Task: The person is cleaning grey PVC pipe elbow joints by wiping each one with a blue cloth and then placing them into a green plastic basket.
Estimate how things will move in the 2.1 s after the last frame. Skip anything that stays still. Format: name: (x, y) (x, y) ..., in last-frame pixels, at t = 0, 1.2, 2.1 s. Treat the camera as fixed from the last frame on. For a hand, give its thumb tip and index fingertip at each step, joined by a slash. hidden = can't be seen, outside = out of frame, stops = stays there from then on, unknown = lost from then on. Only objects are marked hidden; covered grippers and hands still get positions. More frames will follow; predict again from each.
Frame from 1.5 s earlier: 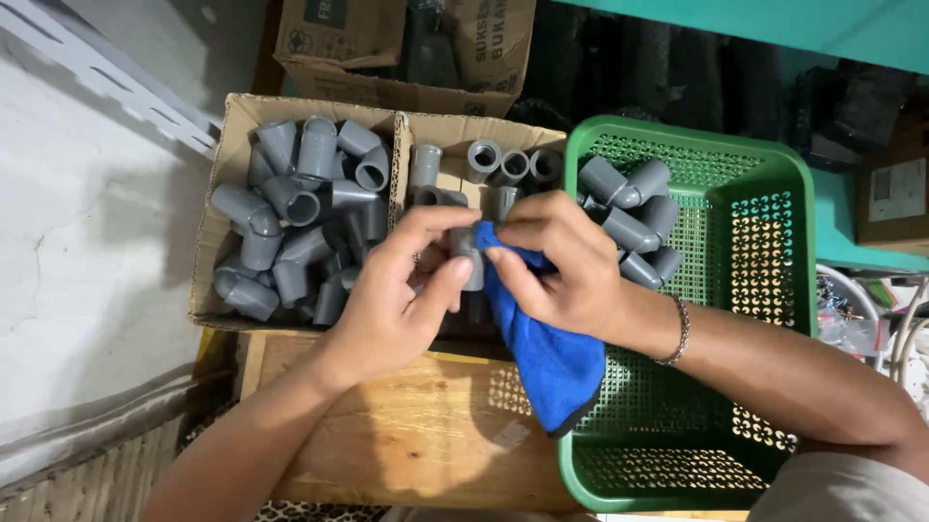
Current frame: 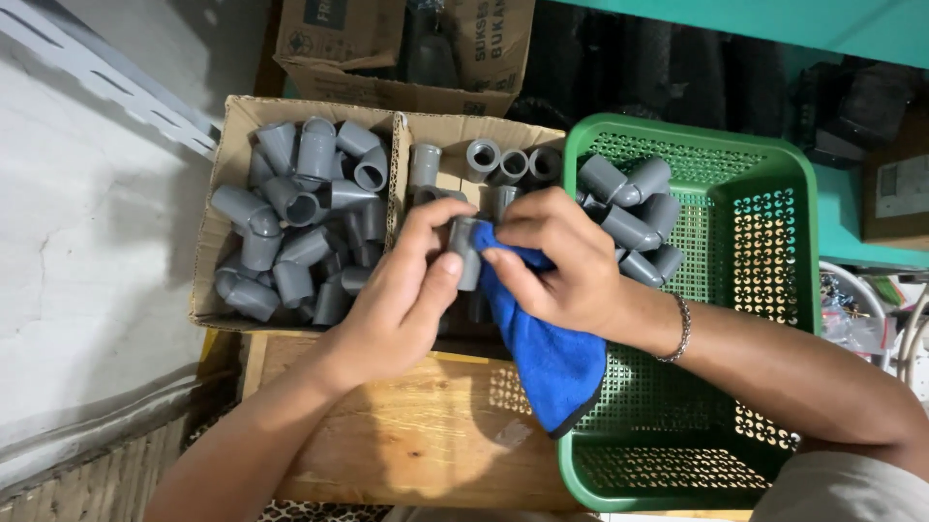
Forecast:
right hand: (490, 249)/(491, 240) (476, 263)/(479, 257) (473, 273)/(472, 271)

